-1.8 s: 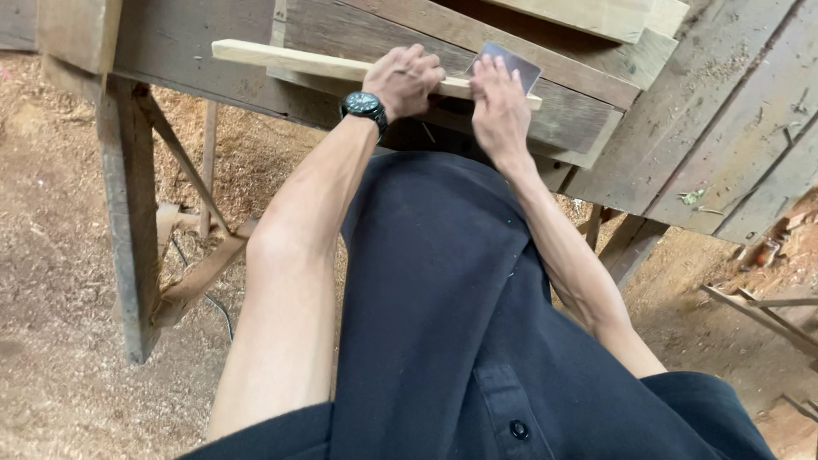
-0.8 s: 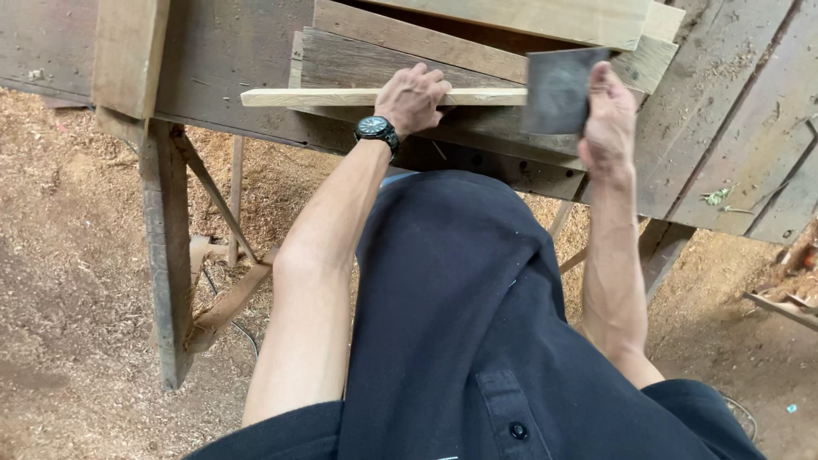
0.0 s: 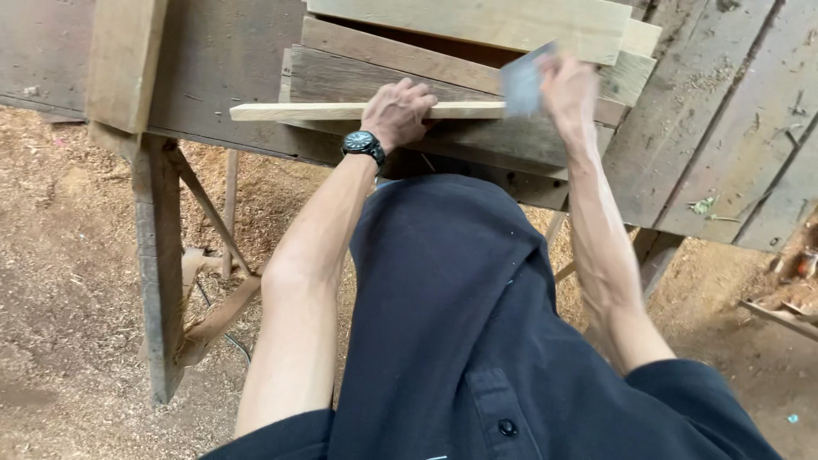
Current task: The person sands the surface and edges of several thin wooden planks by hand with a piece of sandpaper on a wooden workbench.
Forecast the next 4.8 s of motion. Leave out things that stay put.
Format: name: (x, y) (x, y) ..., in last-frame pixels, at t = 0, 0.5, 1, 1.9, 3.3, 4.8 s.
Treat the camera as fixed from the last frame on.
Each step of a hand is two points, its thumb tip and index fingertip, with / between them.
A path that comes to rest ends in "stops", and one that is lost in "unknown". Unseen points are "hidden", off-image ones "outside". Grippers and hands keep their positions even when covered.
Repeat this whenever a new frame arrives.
piece of sandpaper: (530, 80) (639, 59) (528, 62) (571, 85) (503, 104) (501, 89)
left hand: (424, 124)/(428, 105) (416, 117)/(424, 105) (432, 125)/(424, 110) (421, 120)/(424, 109) (433, 115)/(440, 110) (441, 110)/(440, 108)
right hand: (554, 61)/(544, 67) (640, 50)/(636, 62) (535, 64)/(522, 73) (570, 105)/(568, 91) (485, 129)/(480, 104) (485, 101)/(482, 85)

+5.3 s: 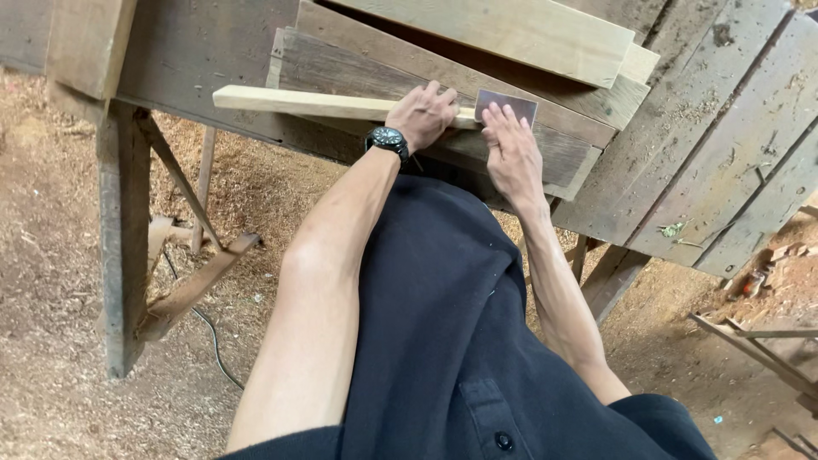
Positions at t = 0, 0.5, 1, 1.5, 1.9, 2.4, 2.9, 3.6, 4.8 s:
thin pale wooden strip: (374, 109) (370, 107) (367, 107) (372, 102) (366, 101) (359, 99) (361, 98) (354, 100) (365, 93)
piece of sandpaper: (505, 111) (506, 97) (500, 110) (506, 97) (497, 99) (496, 95) (506, 76) (497, 91) (519, 76)
left hand: (444, 112)/(444, 112) (445, 110)/(444, 107) (443, 108)/(443, 109) (449, 102)/(445, 105) (444, 104)/(442, 103) (441, 100)/(439, 101) (445, 97)/(443, 99) (439, 100)/(439, 101) (452, 91)/(448, 93)
right hand: (488, 130)/(484, 110) (483, 110)/(483, 92) (484, 129)/(479, 108) (483, 106)/(484, 90) (474, 120)/(472, 95) (480, 115)/(470, 89) (485, 102)/(481, 77) (487, 106)/(479, 96) (510, 86)/(500, 67)

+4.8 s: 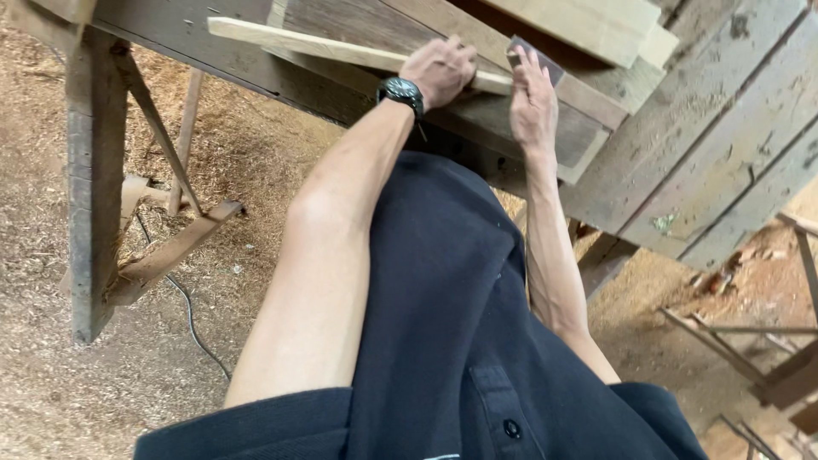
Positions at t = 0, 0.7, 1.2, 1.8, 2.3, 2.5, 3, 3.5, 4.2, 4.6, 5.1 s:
piece of sandpaper: (534, 63) (534, 53) (508, 63) (556, 81) (553, 85) (550, 76) (532, 98) (548, 92) (551, 97) (551, 85) (554, 90)
left hand: (461, 70)/(456, 71) (445, 79)/(449, 74) (450, 77)/(444, 74) (452, 70)/(447, 72) (453, 75)/(451, 74) (456, 74)/(453, 74) (458, 73)/(455, 72) (454, 84)/(452, 74) (462, 83)/(457, 72) (459, 78)/(460, 77) (464, 73)/(458, 72)
right hand: (524, 70)/(515, 51) (533, 86)/(530, 65) (536, 88)/(524, 79) (532, 86)/(533, 91) (537, 85)/(536, 91) (554, 66)/(548, 80) (541, 78)/(537, 91) (538, 83)/(540, 92) (564, 82)/(557, 88) (554, 74)/(551, 85) (557, 73)/(554, 79)

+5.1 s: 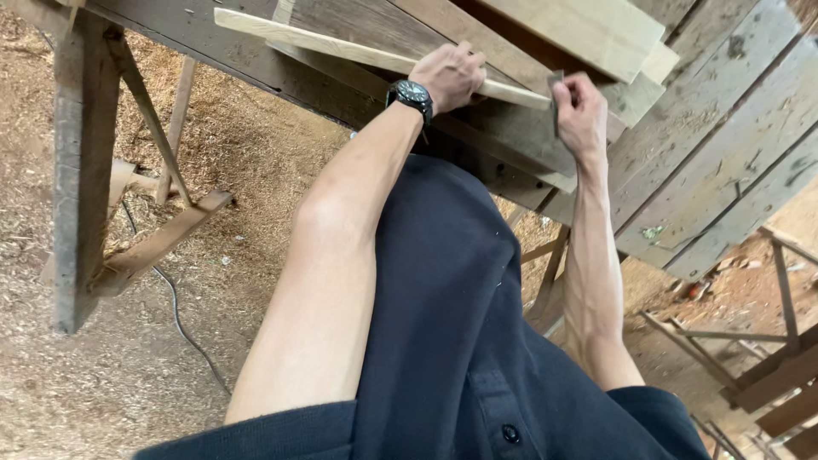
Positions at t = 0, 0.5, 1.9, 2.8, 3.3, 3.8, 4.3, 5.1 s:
thin pale wooden strip: (383, 59) (375, 56) (383, 53) (381, 56) (384, 54) (413, 68) (416, 58) (439, 69)
piece of sandpaper: (557, 101) (551, 112) (554, 69) (565, 73) (537, 84) (626, 107) (514, 71) (474, 66)
left hand: (469, 80)/(463, 79) (464, 80)/(458, 76) (471, 74)/(461, 74) (463, 90)/(453, 70) (467, 95)/(457, 72) (406, 86)/(419, 43) (391, 53)/(408, 44) (402, 46)/(407, 45)
right hand: (561, 84)/(558, 90) (555, 93)/(551, 100) (552, 71)/(544, 73) (585, 60)/(580, 67) (585, 69)/(578, 71) (659, 91)/(656, 92) (492, 89)/(498, 59) (451, 90)/(447, 60)

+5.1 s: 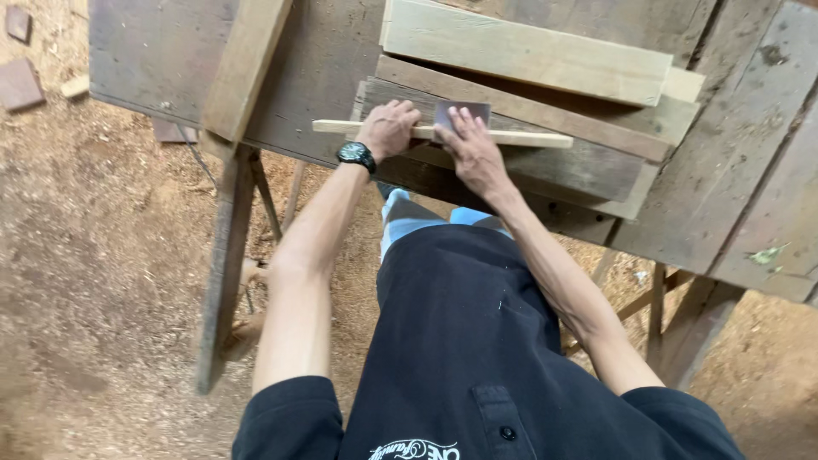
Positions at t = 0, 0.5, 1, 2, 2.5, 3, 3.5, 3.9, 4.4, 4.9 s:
left hand: (409, 124)/(413, 122) (419, 137)/(418, 142) (410, 136)/(408, 141) (402, 132)/(398, 138) (402, 127)/(398, 135) stops

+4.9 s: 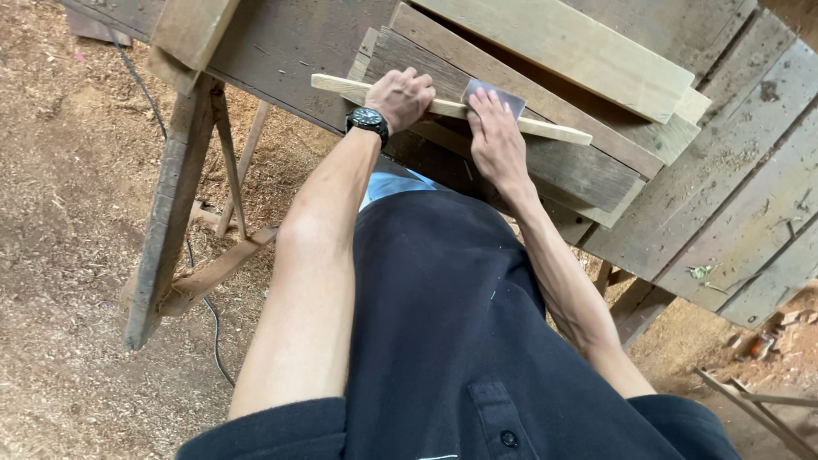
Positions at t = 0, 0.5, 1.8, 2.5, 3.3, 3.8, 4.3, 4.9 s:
thin pale wooden strip: (452, 109) (451, 110) (447, 104) (443, 110) (446, 106) (489, 98) (490, 103) (480, 106)
piece of sandpaper: (492, 102) (492, 109) (489, 99) (486, 111) (491, 98) (508, 83) (510, 78) (514, 91)
left hand: (426, 92)/(417, 98) (423, 96)/(417, 102) (422, 93)/(417, 97) (418, 94)/(411, 102) (417, 92)/(408, 99) (469, 117)/(456, 109) (470, 117)/(458, 108) (462, 120)/(450, 111)
right hand: (472, 117)/(473, 95) (470, 125)/(472, 103) (466, 126)/(468, 98) (463, 130)/(466, 99) (466, 120)/(469, 89) (488, 113)/(478, 79) (490, 106)/(485, 80) (497, 115)/(487, 94)

